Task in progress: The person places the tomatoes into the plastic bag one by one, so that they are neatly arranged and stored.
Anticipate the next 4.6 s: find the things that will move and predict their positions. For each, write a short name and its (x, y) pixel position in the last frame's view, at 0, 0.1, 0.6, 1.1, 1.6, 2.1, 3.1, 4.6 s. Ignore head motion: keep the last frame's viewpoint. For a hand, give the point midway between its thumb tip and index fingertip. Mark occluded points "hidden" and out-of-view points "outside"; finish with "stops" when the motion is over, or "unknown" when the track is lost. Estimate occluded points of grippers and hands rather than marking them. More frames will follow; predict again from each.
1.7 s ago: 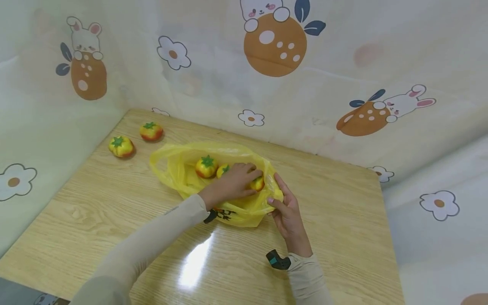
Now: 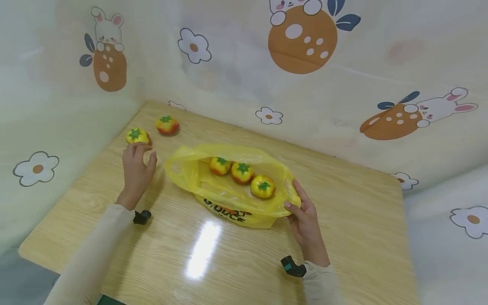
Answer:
yellow-red tomato: (138, 138) (138, 138) (137, 138) (139, 137) (144, 148) (147, 153) (148, 160) (159, 156)
left hand: (164, 151) (165, 152) (155, 147) (155, 136) (159, 146) (163, 152) (164, 158) (176, 156)

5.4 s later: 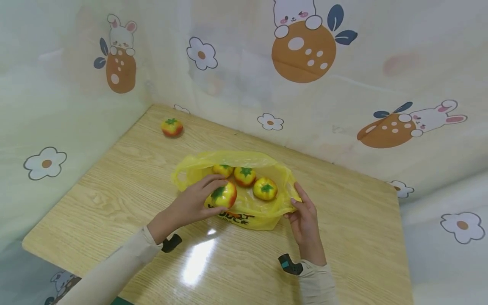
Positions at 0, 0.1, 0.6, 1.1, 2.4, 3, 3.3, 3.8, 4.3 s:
yellow-red tomato: (221, 195) (218, 191) (213, 181) stops
left hand: (235, 192) (234, 189) (228, 177) (228, 179) (185, 158) (179, 147) (178, 147) (180, 137) (188, 125)
right hand: (301, 189) (302, 190) (301, 191) (300, 191) (301, 183) (298, 183) (297, 182) (294, 181) (289, 181)

